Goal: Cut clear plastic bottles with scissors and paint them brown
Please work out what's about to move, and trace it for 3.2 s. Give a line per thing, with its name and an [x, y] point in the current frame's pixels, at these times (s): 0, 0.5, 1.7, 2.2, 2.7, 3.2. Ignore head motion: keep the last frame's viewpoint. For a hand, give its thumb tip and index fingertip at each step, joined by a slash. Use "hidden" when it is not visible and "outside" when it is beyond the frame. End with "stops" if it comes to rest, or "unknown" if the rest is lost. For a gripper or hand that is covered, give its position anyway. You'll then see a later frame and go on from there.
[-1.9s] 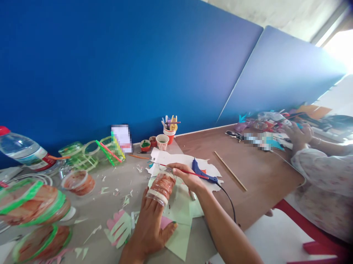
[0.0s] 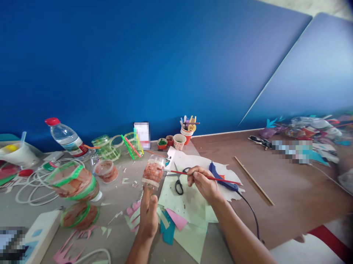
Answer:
left hand: [153, 193]/[152, 177] [152, 192]/[152, 178] [154, 193]/[152, 176] [157, 193]/[154, 177] [162, 195]/[157, 179] [167, 196]/[162, 181]

